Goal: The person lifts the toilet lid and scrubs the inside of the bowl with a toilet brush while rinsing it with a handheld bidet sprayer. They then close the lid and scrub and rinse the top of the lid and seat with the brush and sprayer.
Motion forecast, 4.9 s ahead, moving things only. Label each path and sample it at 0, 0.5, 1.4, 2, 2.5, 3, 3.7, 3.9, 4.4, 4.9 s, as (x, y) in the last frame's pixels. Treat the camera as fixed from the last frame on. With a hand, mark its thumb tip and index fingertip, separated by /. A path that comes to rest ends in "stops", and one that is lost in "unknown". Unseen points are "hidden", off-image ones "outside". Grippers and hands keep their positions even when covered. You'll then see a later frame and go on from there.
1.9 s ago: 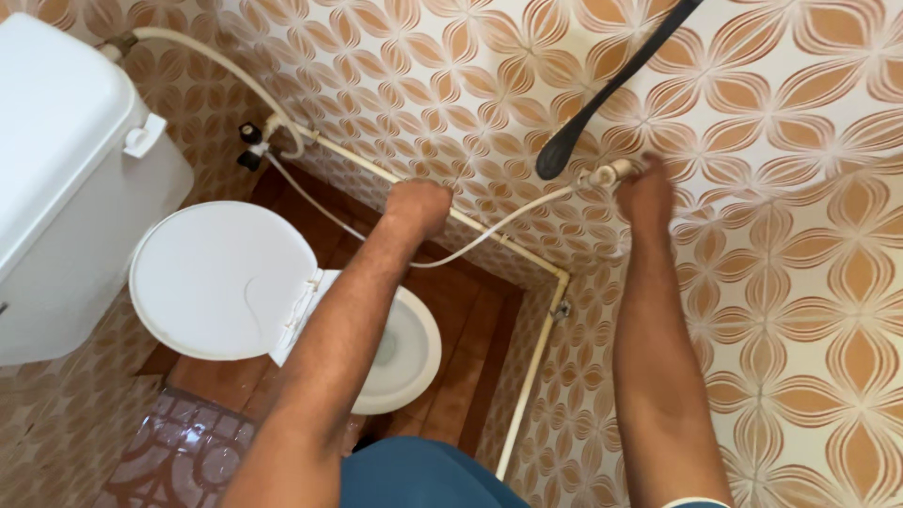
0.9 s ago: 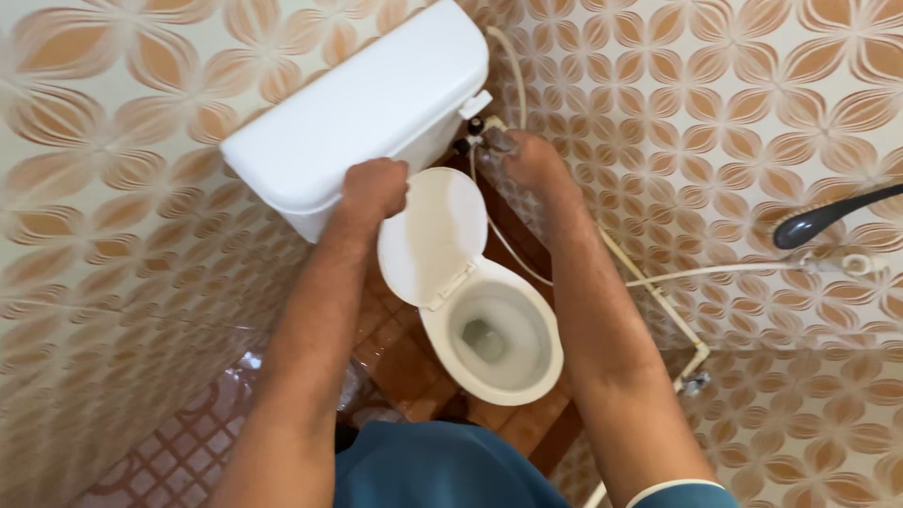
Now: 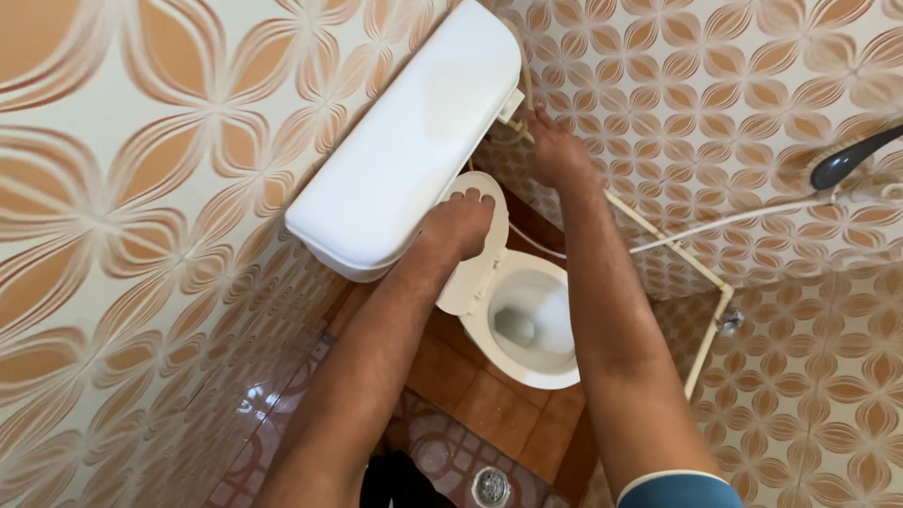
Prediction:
white cistern flush lever: (511, 106) (506, 106) (518, 125) stops
left hand: (473, 227)/(479, 212) (482, 236)/(478, 220) (480, 251)/(478, 237) (494, 346)/(494, 321) (465, 394)/(466, 368) (480, 435)/(474, 416) (482, 485)/(479, 462) (481, 499)/(481, 475) outside/(487, 504) outside
right hand: (534, 154)/(529, 109) (530, 139)/(517, 97) (571, 190)/(568, 152) (616, 364)/(635, 336) (615, 487)/(642, 462) outside/(645, 501) outside outside outside outside

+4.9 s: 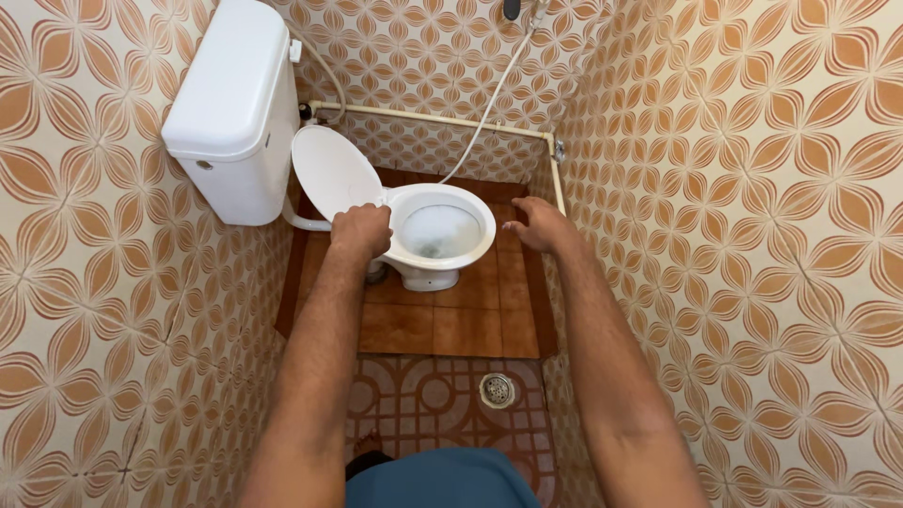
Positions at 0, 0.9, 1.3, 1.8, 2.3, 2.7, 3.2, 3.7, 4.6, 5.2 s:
white toilet lid: (337, 175) (337, 175) (337, 175) (337, 175) (337, 175) (337, 175) (334, 175) (329, 172) (400, 163) (437, 198)
left hand: (387, 234)/(382, 223) (372, 229)/(365, 218) (341, 196)/(337, 187) (324, 158)/(327, 158) (337, 136)/(325, 142) (310, 141)/(309, 133) (299, 145)/(300, 125) (295, 147)/(299, 131) (328, 158)/(333, 140) (391, 192)/(393, 179)
right hand: (507, 226)/(518, 199) (491, 216)/(496, 191) (439, 189)/(445, 174) (412, 191)/(411, 191) (331, 199)/(340, 203) (315, 166)/(319, 162) (294, 191)/(296, 184) (295, 183)/(288, 174) (422, 183)/(428, 184) (483, 228)/(484, 232)

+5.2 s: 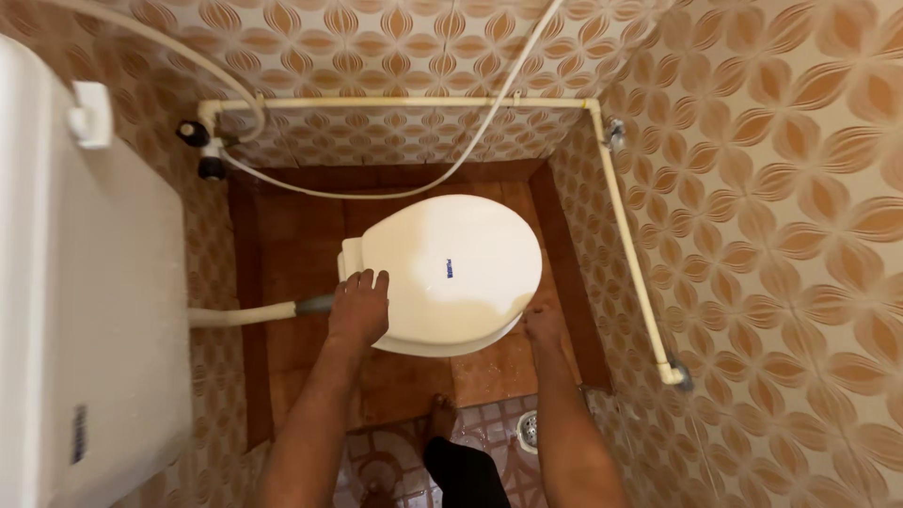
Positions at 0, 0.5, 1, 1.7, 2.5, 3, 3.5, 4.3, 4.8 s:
left hand: (383, 302)/(382, 274) (393, 307)/(385, 274) (386, 320)/(372, 225) (404, 151)/(360, 55) (434, 18)/outside outside outside outside outside
right hand: (521, 302)/(522, 305) (496, 299)/(503, 294) (471, 269)/(500, 207) outside outside outside outside outside outside

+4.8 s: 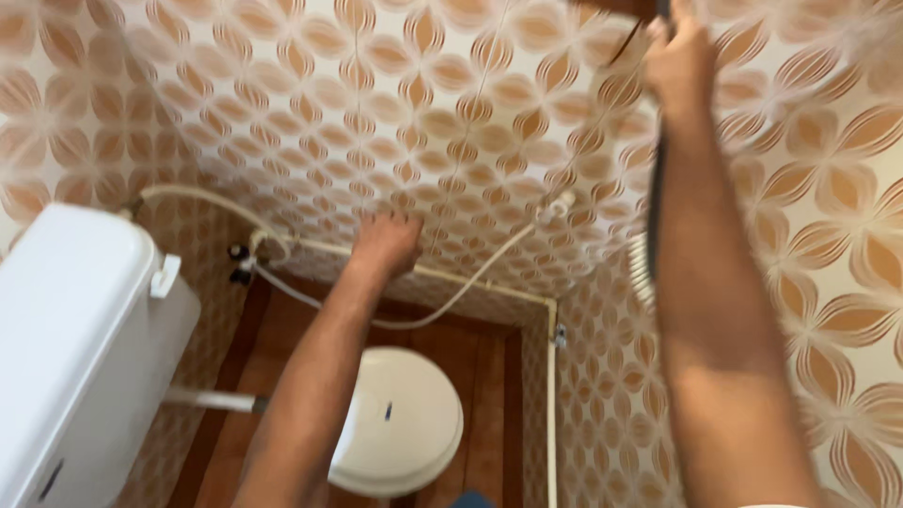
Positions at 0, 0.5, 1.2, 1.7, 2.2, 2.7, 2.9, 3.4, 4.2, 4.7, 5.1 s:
dark grey long-handled toilet brush: (659, 148) (623, 147) (395, 215) (329, 322) (290, 406) (275, 463) (273, 480) outside (338, 462) (313, 446) (331, 456)
white handheld bidet sprayer with hose: (556, 207) (556, 207) (556, 207) (568, 188) (496, 238) outside outside outside outside outside outside
left hand: (414, 243)/(413, 225) (470, 181)/(449, 156) (406, 210)/(404, 213) (344, 319)/(333, 322) (302, 404)/(294, 399) (279, 471)/(275, 464) (271, 493)/(267, 488) outside (342, 479)/(344, 475) (315, 465)/(317, 463) (325, 465)/(330, 462)
right hand: (658, 24)/outside (625, 50)/(622, 58) (521, 280)/(518, 257) (555, 191)/(561, 185) (517, 249)/(472, 235) outside outside outside outside outside outside

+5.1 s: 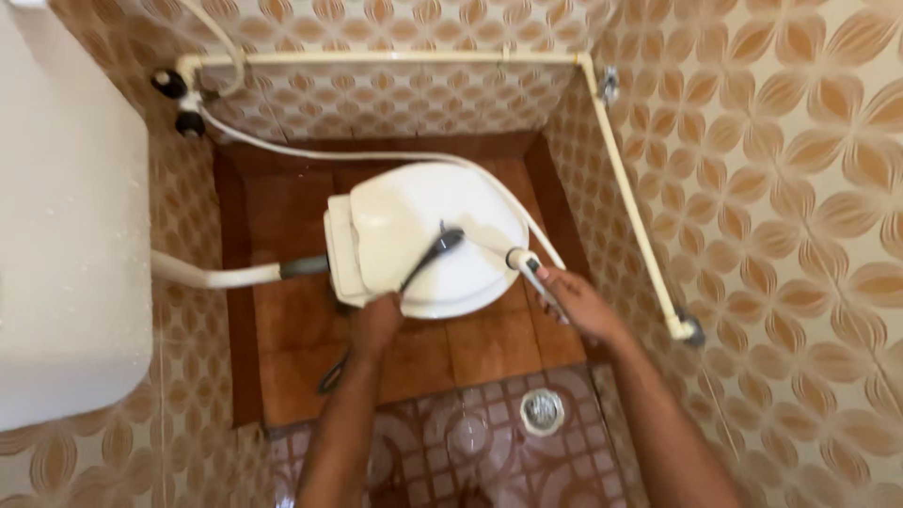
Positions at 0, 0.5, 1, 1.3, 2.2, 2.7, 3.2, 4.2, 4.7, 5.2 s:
dark grey long-handled toilet brush: (394, 299) (427, 313) (416, 301) (439, 308) (377, 340) (353, 352) (399, 333) (445, 311) (461, 313) (477, 249)
white handheld bidet sprayer with hose: (536, 277) (539, 261) (539, 267) (538, 263) (441, 363) (405, 370) (511, 305) (609, 265) (594, 256) (619, 207)
left hand: (393, 302)/(396, 300) (417, 305)/(417, 310) (416, 301)/(416, 308) (431, 316)/(430, 317) (377, 337)/(376, 343) (353, 339)/(360, 358) (393, 329)/(392, 329) (450, 317)/(445, 316) (468, 313)/(462, 313) (468, 242)/(465, 248)
right hand: (543, 275)/(532, 291) (555, 260)/(545, 279) (549, 270)/(538, 286) (548, 270)/(537, 284) (442, 384)/(439, 361) (411, 395)/(411, 369) (517, 325)/(508, 320) (602, 279)/(596, 296) (592, 268)/(583, 283) (618, 223)/(599, 241)

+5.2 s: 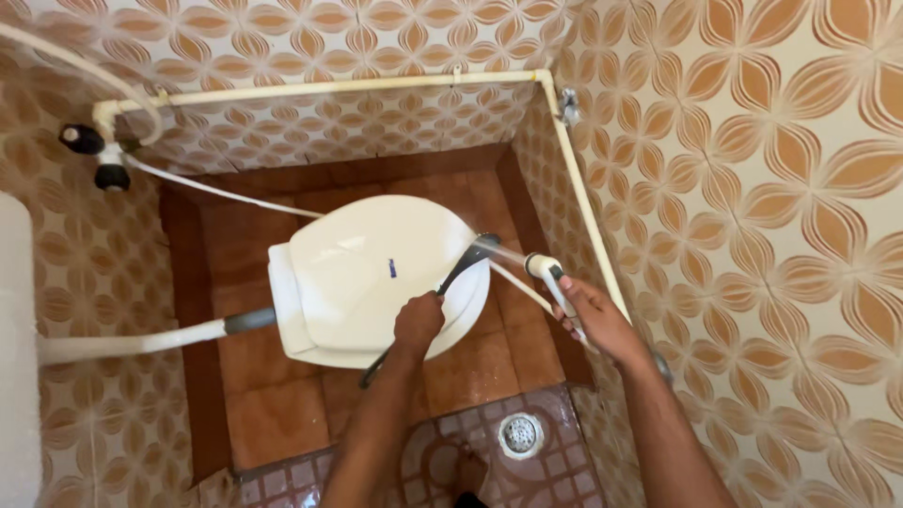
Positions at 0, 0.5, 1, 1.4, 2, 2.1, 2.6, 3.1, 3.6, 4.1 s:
dark grey long-handled toilet brush: (433, 301) (354, 292) (406, 301) (381, 339) (379, 367) (356, 340) (351, 389) (297, 355) (394, 332) (402, 315)
white handheld bidet sprayer with hose: (557, 286) (530, 284) (486, 291) (452, 344) (481, 396) (481, 388) (451, 412) (429, 382) (497, 322) (519, 376)
left hand: (423, 295)/(422, 299) (377, 297)/(382, 303) (396, 297)/(395, 301) (369, 328)/(373, 333) (381, 364)/(377, 363) (376, 350)/(373, 354) (346, 371)/(348, 367) (317, 358)/(323, 356) (388, 325)/(389, 330) (403, 319)/(406, 320)
right hand: (567, 285)/(551, 301) (535, 278)/(521, 294) (496, 294)/(483, 301) (469, 343)/(467, 353) (488, 408)/(484, 394) (488, 408)/(483, 394) (458, 418)/(451, 394) (431, 399)/(428, 380) (507, 330)/(499, 334) (527, 388)/(515, 376)

